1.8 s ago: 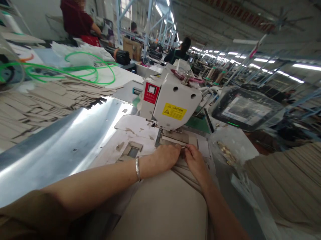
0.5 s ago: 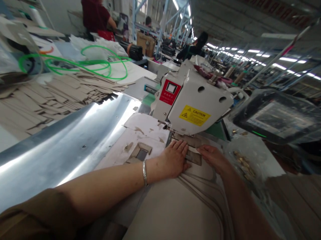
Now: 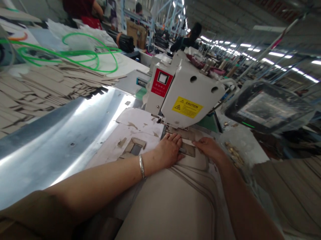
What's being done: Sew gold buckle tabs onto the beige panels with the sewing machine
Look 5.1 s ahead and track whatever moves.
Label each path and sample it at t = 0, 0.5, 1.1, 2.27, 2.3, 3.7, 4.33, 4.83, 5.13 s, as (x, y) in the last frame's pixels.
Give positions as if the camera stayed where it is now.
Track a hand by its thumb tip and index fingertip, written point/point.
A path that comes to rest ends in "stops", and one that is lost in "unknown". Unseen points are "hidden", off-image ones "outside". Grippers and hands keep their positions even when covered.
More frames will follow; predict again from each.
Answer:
beige tab with gold buckle: (186, 142) (189, 141) (189, 142) (184, 141) (184, 142) (159, 131) (171, 132) (182, 138) (181, 137)
left hand: (185, 155)/(183, 139) (184, 155)/(183, 139) (184, 155)/(183, 139) (174, 154)/(174, 142) (175, 154)/(174, 142) (152, 140)/(146, 133) (140, 101)/(141, 102) unknown
right hand: (191, 141)/(198, 146) (195, 140)/(198, 144) (194, 142)/(198, 142) (195, 144)/(197, 145) (196, 144)/(197, 145) (170, 135)/(172, 137) (184, 138)/(184, 140) (194, 142)/(196, 144) (194, 142)/(196, 144)

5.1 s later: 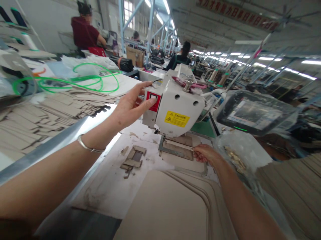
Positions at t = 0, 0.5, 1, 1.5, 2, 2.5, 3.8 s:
right hand: (193, 149)/(194, 151) (193, 149)/(194, 150) (195, 148)/(195, 148) (210, 138)/(205, 136) (211, 104)/(202, 99) (209, 103)/(203, 98) (242, 108)/(225, 114)

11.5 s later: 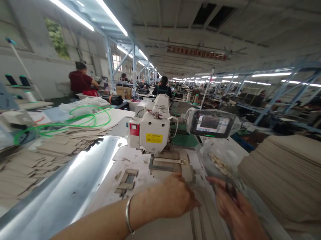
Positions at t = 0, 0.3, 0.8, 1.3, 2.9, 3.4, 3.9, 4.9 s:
thin threading wire with yellow handle: hidden hidden (170, 137) (180, 135) hidden hidden hidden hidden
purple thread snips: (231, 189) (185, 155) (196, 145) (189, 144) hidden (161, 157) (172, 163) (180, 155)
left hand: (199, 209)/(185, 205) (201, 221)/(190, 217) (174, 141)/(171, 143) (178, 133)/(173, 134) (172, 133)/(171, 135) (171, 136)/(169, 140) (175, 142)/(171, 146) (155, 163)/(155, 166)
right hand: (210, 177)/(203, 172) (178, 149)/(175, 152) (187, 141)/(182, 144) (180, 140)/(180, 145) unknown

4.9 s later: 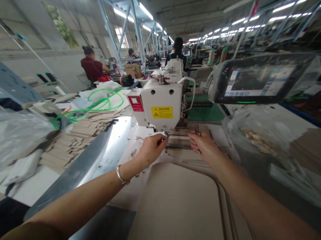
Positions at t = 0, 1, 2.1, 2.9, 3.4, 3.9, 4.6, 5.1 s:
purple thread snips: (198, 131) (180, 131) (198, 157) (260, 104) (218, 116) (179, 131) stops
left hand: (167, 140)/(168, 144) (163, 136)/(163, 139) (186, 168)/(188, 167) (175, 154)/(178, 157) (167, 144)/(171, 146) (167, 140)/(169, 141) stops
right hand: (186, 134)/(186, 134) (173, 131)/(173, 135) (192, 167)/(194, 168) (256, 104)/(247, 103) (206, 117)/(203, 120) (172, 133)/(173, 135) (172, 134)/(171, 136) (172, 135)/(170, 136)

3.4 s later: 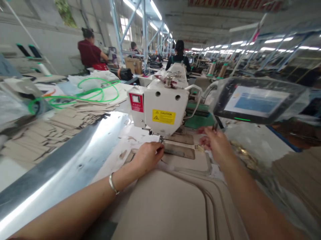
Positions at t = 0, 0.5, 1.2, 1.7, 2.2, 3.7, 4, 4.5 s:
purple thread snips: (216, 128) (174, 136) (174, 137) (173, 138) (173, 137) (209, 124) (194, 129) (182, 136)
left hand: (161, 149)/(164, 152) (160, 144)/(162, 146) (160, 145)/(161, 145) (161, 144)/(161, 144) (161, 144)/(162, 142) (170, 152)/(172, 147) (177, 156)/(178, 145) (161, 140)/(162, 143)
right hand: (204, 127)/(200, 130) (167, 138)/(168, 140) (166, 139)/(165, 140) (166, 140)/(164, 140) (166, 141)/(164, 141) (197, 119)/(200, 121) (181, 130)/(184, 128) (173, 136)/(175, 136)

